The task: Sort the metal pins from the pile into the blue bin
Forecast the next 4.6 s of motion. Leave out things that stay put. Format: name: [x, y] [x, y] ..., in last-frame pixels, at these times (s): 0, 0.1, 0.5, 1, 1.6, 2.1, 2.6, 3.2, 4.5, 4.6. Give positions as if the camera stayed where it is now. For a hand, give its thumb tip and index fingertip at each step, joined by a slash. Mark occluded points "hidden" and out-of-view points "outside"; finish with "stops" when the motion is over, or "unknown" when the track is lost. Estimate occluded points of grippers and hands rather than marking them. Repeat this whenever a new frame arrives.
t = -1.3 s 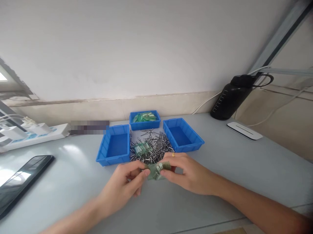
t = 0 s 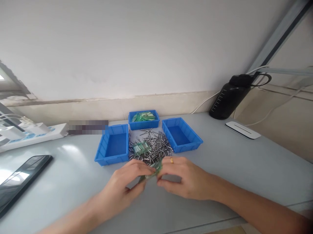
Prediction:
small green plastic packet: [153, 172] [154, 172] [160, 140] [146, 116] hidden hidden hidden hidden hidden hidden
small green plastic packet: [141, 148] [141, 148] [141, 148] [141, 148] [138, 147] [151, 170] [147, 161] [150, 163] [148, 157] [148, 157]
left hand: [144, 177]/[155, 175] [142, 175]/[154, 176] [139, 169]/[146, 165] [144, 185]/[144, 189] [145, 185]/[148, 188] [149, 173]/[150, 182] [146, 165]/[143, 175] [144, 170]/[149, 177] [141, 169]/[150, 171] [139, 169]/[150, 169]
right hand: [160, 182]/[159, 181] [160, 173]/[164, 165] [165, 143]/[167, 146] [145, 119]/[148, 118] [143, 148]/[143, 148] [159, 173]/[152, 176] [158, 170]/[150, 154] [156, 171]/[160, 173] [165, 178]/[151, 169] [165, 177]/[152, 170]

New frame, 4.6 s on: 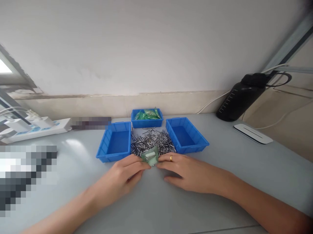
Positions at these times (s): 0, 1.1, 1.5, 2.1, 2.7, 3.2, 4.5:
small green plastic packet: [151, 157] [158, 173] [156, 167] [155, 167] [155, 169] [151, 171] [155, 169]
left hand: [141, 168]/[152, 169] [144, 182]/[154, 188] [145, 176]/[155, 173] [145, 173]/[153, 154] [149, 171]/[149, 176] [149, 175]/[150, 179] [150, 176]/[154, 183]
right hand: [167, 178]/[154, 170] [172, 161]/[169, 167] [166, 179]/[167, 177] [158, 180]/[156, 170] [161, 166]/[153, 159] [155, 182]/[153, 175] [155, 184]/[159, 178]

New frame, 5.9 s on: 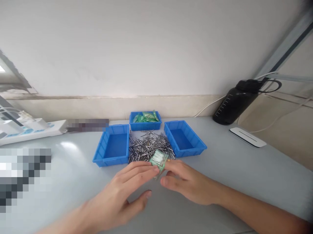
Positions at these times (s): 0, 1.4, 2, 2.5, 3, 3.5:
small green plastic packet: [159, 160] [148, 118] hidden hidden hidden hidden
left hand: [144, 191]/[162, 174] [138, 180]/[143, 185] [127, 156]/[130, 152] [129, 157]/[131, 154] [129, 156]/[131, 154] [133, 168]/[135, 169]
right hand: [156, 180]/[157, 184] [149, 120]/[148, 116] [173, 139]/[169, 140] [173, 144]/[167, 145] [168, 160]/[160, 161] [161, 171]/[157, 173]

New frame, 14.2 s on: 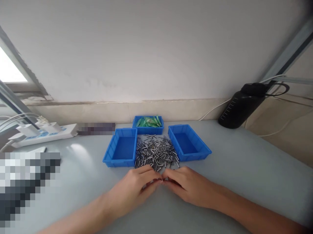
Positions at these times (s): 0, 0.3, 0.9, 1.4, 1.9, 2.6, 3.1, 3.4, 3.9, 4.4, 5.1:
left hand: [158, 180]/[161, 184] [156, 184]/[160, 185] [157, 183]/[154, 186] [161, 185]/[166, 184] [154, 185]/[152, 196] [160, 186]/[162, 186] [155, 179]/[153, 185] [157, 181]/[159, 185] [152, 178]/[150, 187] [149, 187]/[151, 193] [152, 180]/[151, 188]
right hand: [166, 181]/[168, 188] [164, 184]/[165, 186] [168, 176]/[167, 183] [167, 181]/[172, 189] [169, 180]/[169, 184] [165, 185]/[171, 191] [168, 176]/[174, 185] [171, 184]/[175, 191] [171, 179]/[175, 188] [179, 147]/[178, 145] [174, 171]/[169, 171]

